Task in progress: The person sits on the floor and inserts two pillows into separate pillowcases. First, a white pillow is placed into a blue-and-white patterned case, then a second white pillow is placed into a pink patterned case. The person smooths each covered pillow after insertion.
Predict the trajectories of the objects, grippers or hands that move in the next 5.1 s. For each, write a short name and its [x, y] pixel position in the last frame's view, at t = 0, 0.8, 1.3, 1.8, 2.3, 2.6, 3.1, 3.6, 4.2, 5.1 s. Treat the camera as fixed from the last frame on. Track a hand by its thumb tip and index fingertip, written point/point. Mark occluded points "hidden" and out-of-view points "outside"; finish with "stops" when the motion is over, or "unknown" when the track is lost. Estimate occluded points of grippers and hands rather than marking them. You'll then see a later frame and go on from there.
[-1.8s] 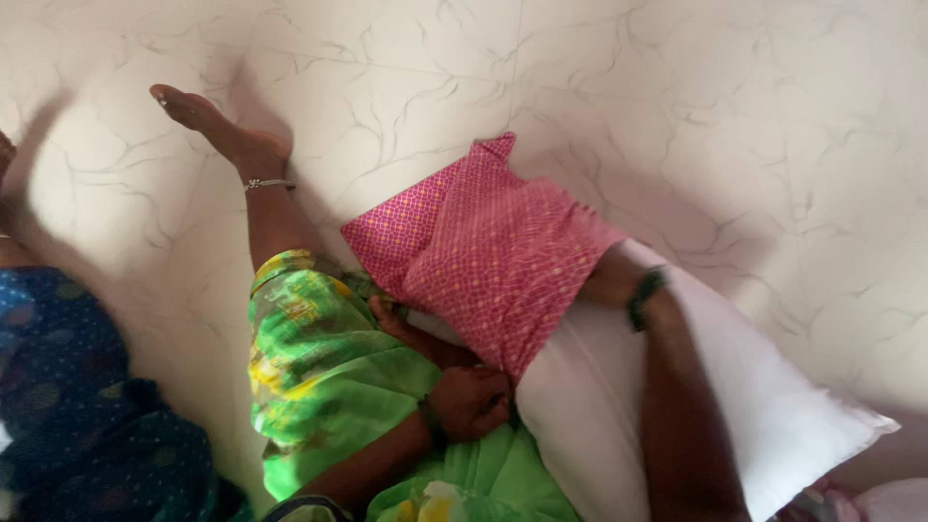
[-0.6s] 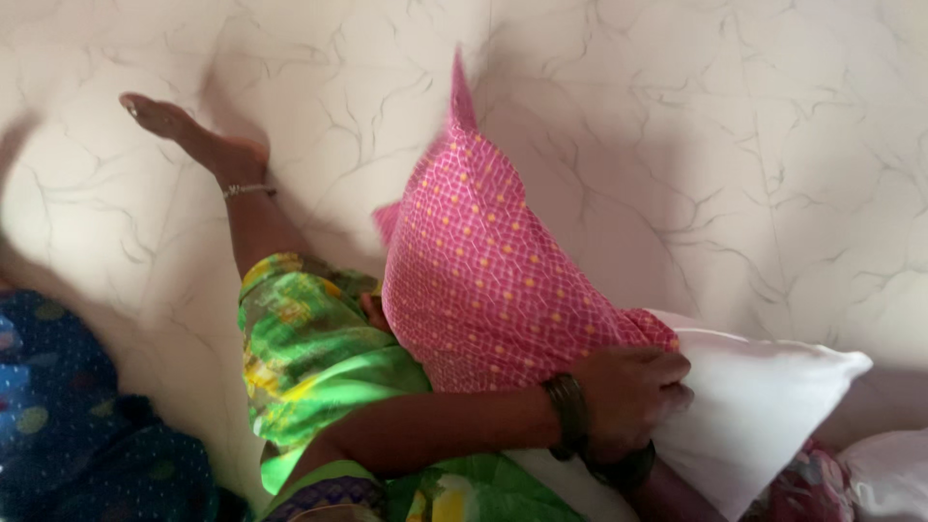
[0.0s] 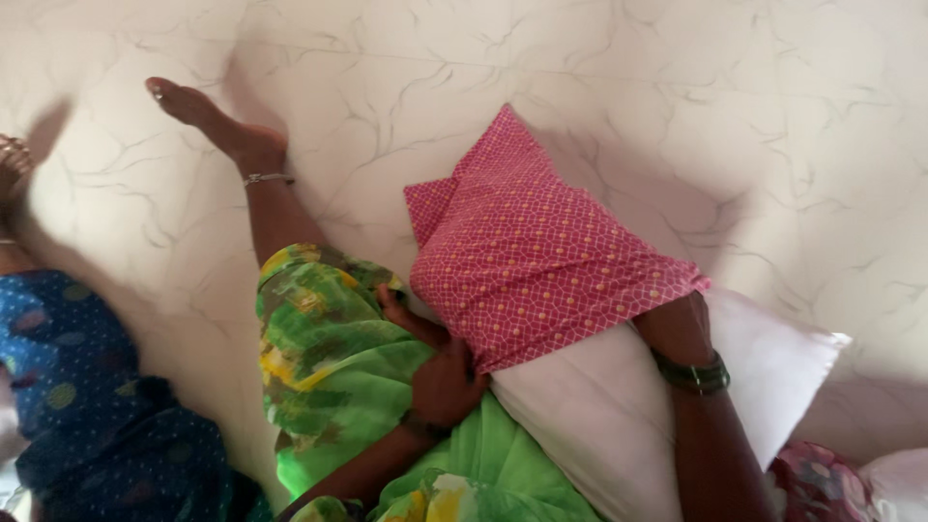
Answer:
pink patterned pillowcase: [529, 258] [540, 179] [536, 243] [527, 243] [492, 272] [505, 243] [534, 226] [550, 228] [438, 165] [435, 174]
white pillow: [616, 399] [636, 347] [636, 371] [569, 401] [402, 425] [488, 390] [564, 378] [605, 385] [451, 300] [408, 312]
left hand: [482, 369]/[463, 356] [527, 270]/[518, 274] [515, 396]/[517, 383] [563, 333]/[581, 265] [547, 433]/[567, 414] [409, 321]/[411, 307] [445, 311]/[455, 296] [502, 341]/[493, 335] [373, 289]/[366, 280] [443, 300]/[443, 267]
right hand: [615, 278]/[647, 236] [649, 288]/[638, 244] [573, 317]/[581, 285] [639, 394]/[651, 363] [524, 409]/[530, 386] [583, 365]/[588, 356] [438, 466]/[434, 407] [513, 395]/[509, 367] [442, 305]/[438, 289] [457, 289]/[455, 284]

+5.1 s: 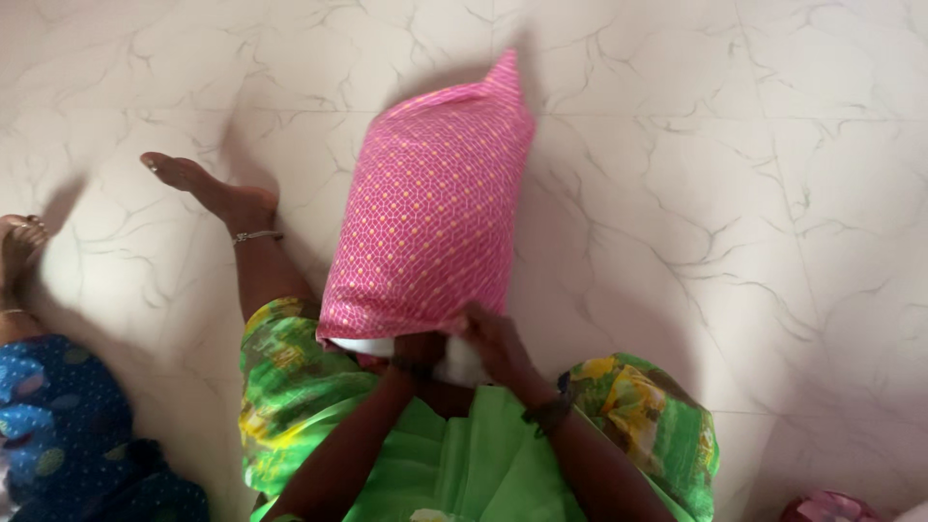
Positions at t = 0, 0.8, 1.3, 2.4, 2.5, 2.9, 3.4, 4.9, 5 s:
pink patterned pillowcase: [432, 215] [514, 194] [522, 196] [488, 223] [487, 218] [465, 186] [456, 177] [442, 191] [440, 193]
white pillow: [413, 352] [534, 316] [491, 325] [650, 265] [633, 294] [562, 288] [521, 287] [486, 313] [430, 326]
left hand: [450, 336]/[449, 303] [461, 324]/[437, 298] [451, 312]/[448, 315] [550, 359]/[534, 349] [554, 344]/[550, 298] [506, 292]/[527, 239] [468, 266]/[496, 233] [459, 340]/[467, 314] [502, 334]/[515, 309]
right hand: [457, 329]/[455, 324] [617, 278]/[623, 277] [493, 350]/[506, 313] [530, 371]/[531, 348] [510, 383]/[511, 342] [481, 356]/[478, 338] [520, 324]/[527, 291] [545, 314]/[549, 301] [536, 318]/[538, 303]

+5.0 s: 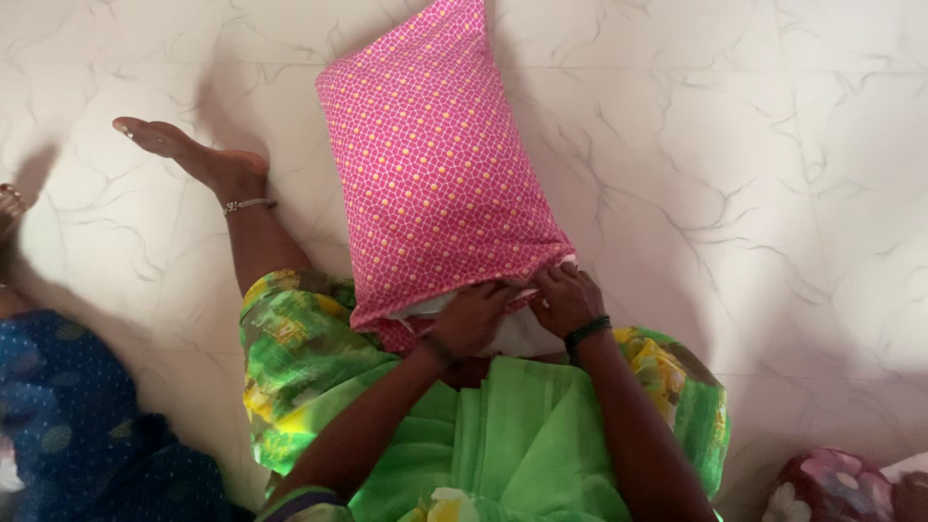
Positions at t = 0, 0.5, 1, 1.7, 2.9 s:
pink patterned pillowcase: [435, 167] [448, 160] [481, 181] [508, 217] [524, 225]
left hand: [502, 314]/[515, 288] [511, 284]/[507, 280] [522, 351]/[527, 342] [347, 183]/[337, 171] [489, 224]/[470, 177]
right hand: [537, 297]/[538, 282] [578, 287]/[580, 277] [614, 257]/[622, 233] [566, 316]/[596, 331] [500, 234]/[510, 189]

